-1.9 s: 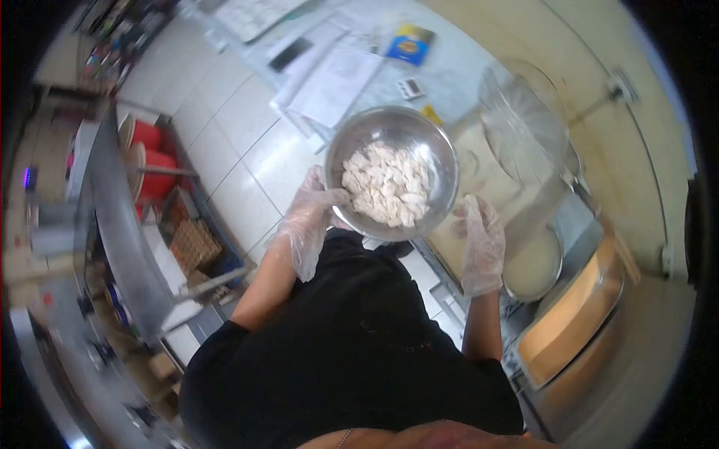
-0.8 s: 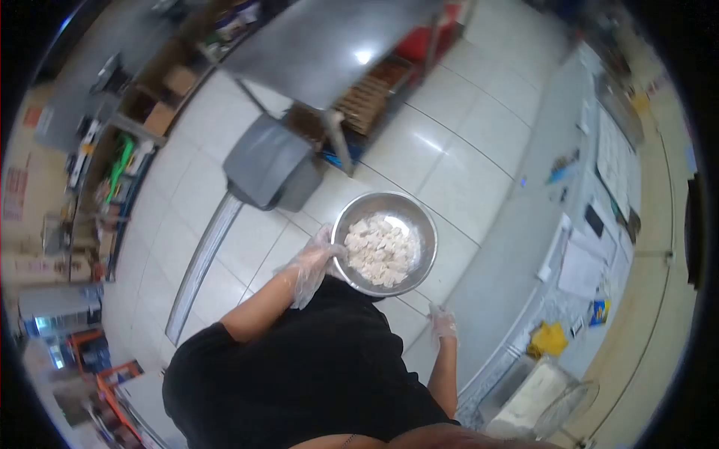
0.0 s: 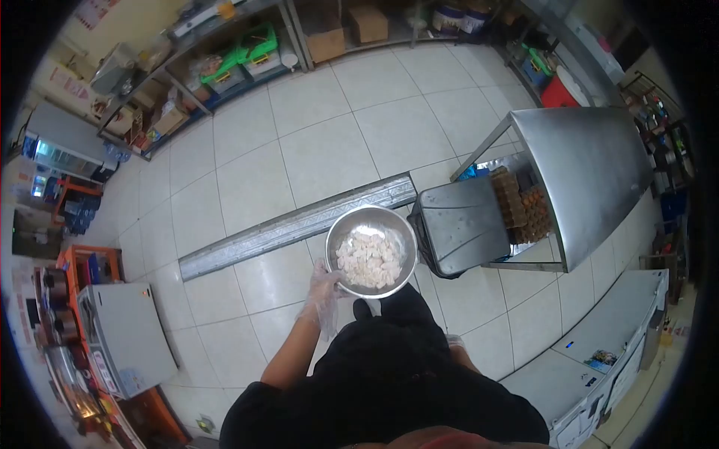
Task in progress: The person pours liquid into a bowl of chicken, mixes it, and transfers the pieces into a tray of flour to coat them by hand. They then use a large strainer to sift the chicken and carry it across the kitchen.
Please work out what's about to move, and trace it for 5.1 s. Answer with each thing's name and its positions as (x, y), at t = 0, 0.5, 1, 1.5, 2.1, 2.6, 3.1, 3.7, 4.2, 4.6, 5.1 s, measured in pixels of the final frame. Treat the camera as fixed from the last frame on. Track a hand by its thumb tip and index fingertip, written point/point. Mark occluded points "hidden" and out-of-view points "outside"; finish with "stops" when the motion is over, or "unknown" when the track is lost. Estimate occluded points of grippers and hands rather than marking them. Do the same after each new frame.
steel mixing bowl: (371, 251) (349, 62) (414, 4) outside (504, 7) (511, 12) (521, 13) outside outside outside (610, 97)
dark long-handled spoon: hidden hidden hidden (543, 54) (543, 54) (540, 52) (537, 50) (427, 7) outside outside (427, 17)
pile of chicken pieces: (368, 259) (352, 66) (413, 5) outside (503, 7) (512, 13) (522, 13) outside outside outside (606, 91)
left hand: (344, 276)/(335, 261) (330, 70)/(324, 69) (396, 1)/(394, 1) outside outside/(493, 0) (510, 5)/(504, 5) (516, 4)/(514, 6) outside outside outside (601, 73)/(607, 84)
right hand: (440, 344)/(440, 339) (423, 152)/(427, 151) (444, 123)/(445, 128) (476, 93)/(477, 100) (530, 60)/(532, 65) (535, 54)/(535, 56) (536, 49)/(535, 52) (429, 3)/(427, 5) outside outside (436, 12)/(432, 15)

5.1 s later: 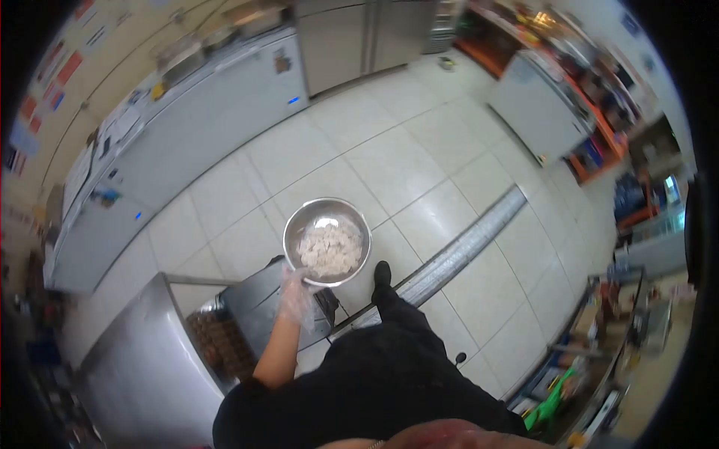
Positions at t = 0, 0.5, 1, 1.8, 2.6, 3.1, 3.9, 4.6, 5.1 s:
steel mixing bowl: (327, 241) (264, 151) (207, 59) (165, 35) (170, 41) (166, 46) (160, 50) stops
dark long-handled spoon: (460, 360) (403, 97) (272, 46) (218, 25) (200, 22) (189, 27) (181, 35) (195, 37) (176, 34)
pile of chicken pieces: (329, 249) (269, 153) (209, 60) (167, 35) (170, 42) (166, 46) (160, 52) stops
left hand: (310, 277)/(301, 264) (262, 171)/(252, 172) (200, 71)/(193, 76) (156, 40)/(155, 45) (161, 48)/(161, 51) (158, 51)/(158, 55) (154, 57)/(152, 60) stops
right hand: (448, 369)/(448, 368) (407, 111)/(408, 117) (279, 50)/(281, 54) (221, 27)/(224, 27) (204, 22)/(204, 24) (193, 26)/(194, 29) (185, 34)/(186, 37) (199, 36)/(200, 38) (181, 31)/(182, 33)

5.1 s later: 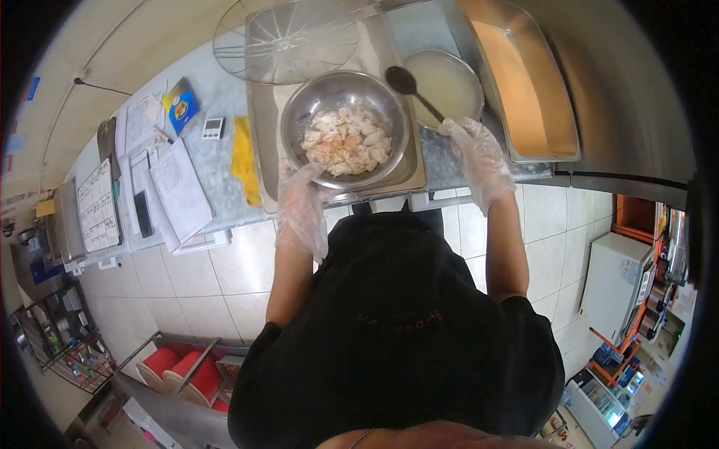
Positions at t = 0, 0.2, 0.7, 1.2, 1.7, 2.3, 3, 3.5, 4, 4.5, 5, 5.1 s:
steel mixing bowl: (344, 129) (346, 128) (330, 132) (329, 130) (332, 123) (323, 134) (321, 131) (328, 127) (324, 131) (324, 134) (289, 156) (285, 160)
dark long-handled spoon: (418, 97) (378, 119) (453, 95) (439, 96) (380, 122) (460, 90) (440, 94) (370, 118) (351, 133) (357, 131) (459, 174) (445, 165)
pile of chicken pieces: (346, 141) (347, 144) (332, 142) (331, 140) (332, 139) (325, 144) (324, 143) (330, 141) (325, 149) (327, 154) (295, 166) (291, 169)
left hand: (320, 164)/(309, 150) (321, 166)/(308, 148) (309, 171)/(298, 156) (306, 171)/(295, 159) (308, 162)/(297, 148) (303, 177)/(289, 165) (299, 173)/(292, 159) (304, 165)/(292, 152) (299, 170)/(289, 156) (302, 175)/(288, 157) (270, 206)/(248, 176) (265, 207)/(246, 178)
right hand: (448, 127)/(444, 129) (422, 141)/(424, 134) (467, 116)/(471, 119) (457, 121)/(451, 123) (420, 141)/(421, 136) (476, 116)/(478, 116) (460, 119)/(455, 125) (414, 135)/(414, 128) (395, 158)/(398, 146) (398, 157)/(403, 148) (479, 194)/(479, 186) (474, 182)/(474, 174)

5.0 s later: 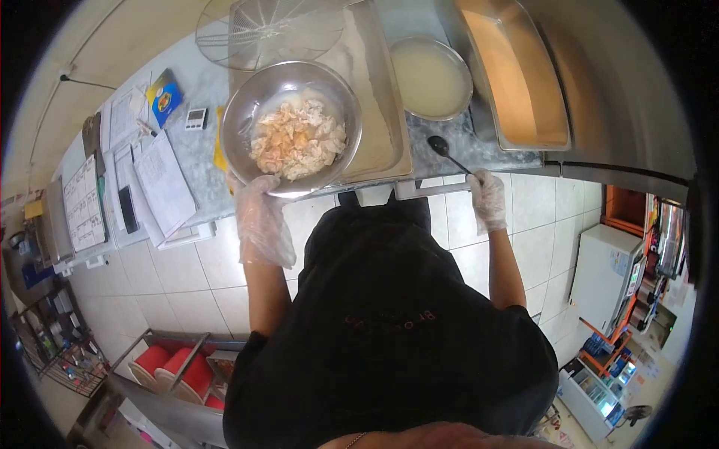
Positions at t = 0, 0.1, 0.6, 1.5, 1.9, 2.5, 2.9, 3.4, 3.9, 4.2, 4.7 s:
steel mixing bowl: (291, 128) (287, 132) (325, 120) (316, 98) (320, 93) (295, 97) (307, 100) (308, 100) (319, 109) (330, 110) (325, 110)
dark long-handled spoon: (451, 157) (437, 149) hidden hidden hidden hidden hidden hidden hidden (408, 148) (408, 148)
pile of chicken pieces: (297, 138) (293, 141) (318, 145) (315, 117) (308, 105) (306, 106) (307, 109) (307, 114) (311, 133) (317, 136) (318, 132)
left hand: (272, 175)/(250, 148) (266, 175)/(247, 150) (283, 134)/(263, 123) (273, 111)/(258, 102) (277, 112)/(261, 103) (259, 118)/(240, 111) (264, 121)/(247, 108) (261, 116)/(246, 103) (267, 118)/(256, 118) (273, 115)/(276, 111) (272, 115)/(269, 112)
right hand: (470, 176)/(471, 169) (465, 165)/(466, 158) (336, 137)/(301, 99) (336, 110)/(312, 97) (312, 115)/(300, 93) (320, 102)/(300, 84) (332, 113)/(325, 103) (334, 109)/(309, 82) (335, 133)/(316, 119) (326, 129)/(316, 115) (346, 130)/(331, 115)

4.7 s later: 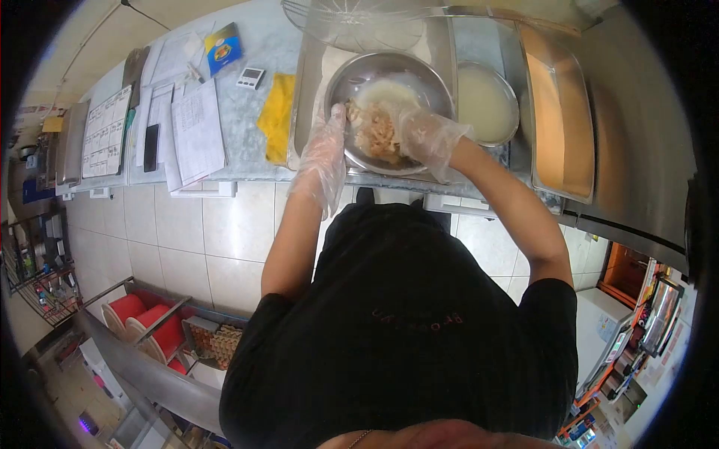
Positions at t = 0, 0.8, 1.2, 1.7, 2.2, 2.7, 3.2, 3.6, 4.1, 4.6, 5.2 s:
steel mixing bowl: (389, 113) (392, 115) (388, 111) (389, 113) (382, 113) (383, 110) (371, 109) (374, 105) (363, 98) (382, 84) (396, 75)
pile of chicken pieces: (376, 131) (377, 122) (373, 124) (371, 128) (375, 132) (363, 131) (363, 131) (360, 121) (365, 118) (372, 108) (374, 125)
left hand: (343, 103)/(334, 100) (348, 108)/(331, 100) (340, 102)/(330, 102) (348, 103)/(331, 96) (337, 105)/(321, 98) (342, 107)/(324, 93) (332, 100)/(315, 82) (330, 97)/(316, 77) (325, 92)/(314, 66) (340, 78)/(333, 56) (358, 87)/(381, 62)
right hand: (400, 136)/(390, 119) (393, 135)/(393, 127) (408, 134)/(401, 116) (366, 126)/(363, 109) (400, 131)/(400, 123) (382, 130)/(374, 116) (399, 126)/(384, 109) (367, 126)/(352, 109) (386, 118)/(375, 98) (367, 96)/(364, 81) (379, 128)/(369, 112)

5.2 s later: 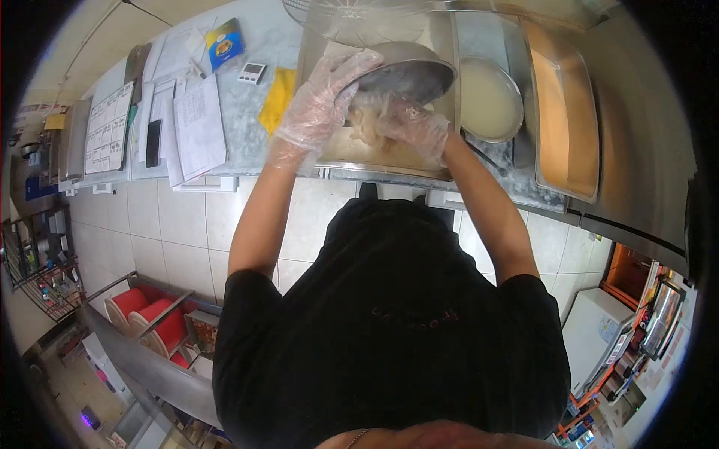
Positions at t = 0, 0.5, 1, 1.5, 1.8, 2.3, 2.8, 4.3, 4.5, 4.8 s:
steel mixing bowl: (393, 74) (399, 75) (397, 70) (402, 61) (421, 55) (409, 42) (365, 17) (255, 108) (220, 105) (221, 47)
left hand: (355, 86)/(377, 61) (348, 93)/(389, 76) (342, 89)/(378, 77) (340, 64)/(374, 49) (354, 63)/(382, 45) (346, 34)/(377, 7) outside (217, 143)/(228, 132) (191, 144)/(197, 137) (192, 60)/(194, 56)
right hand: (378, 125)/(368, 110) (410, 126)/(402, 109) (388, 146)/(379, 119) (381, 123)/(361, 93) (372, 119)/(358, 89) (388, 103)/(373, 77) (429, 77)/(419, 32) (425, 141)/(424, 110) (419, 147)/(417, 120) (436, 127)/(424, 107)

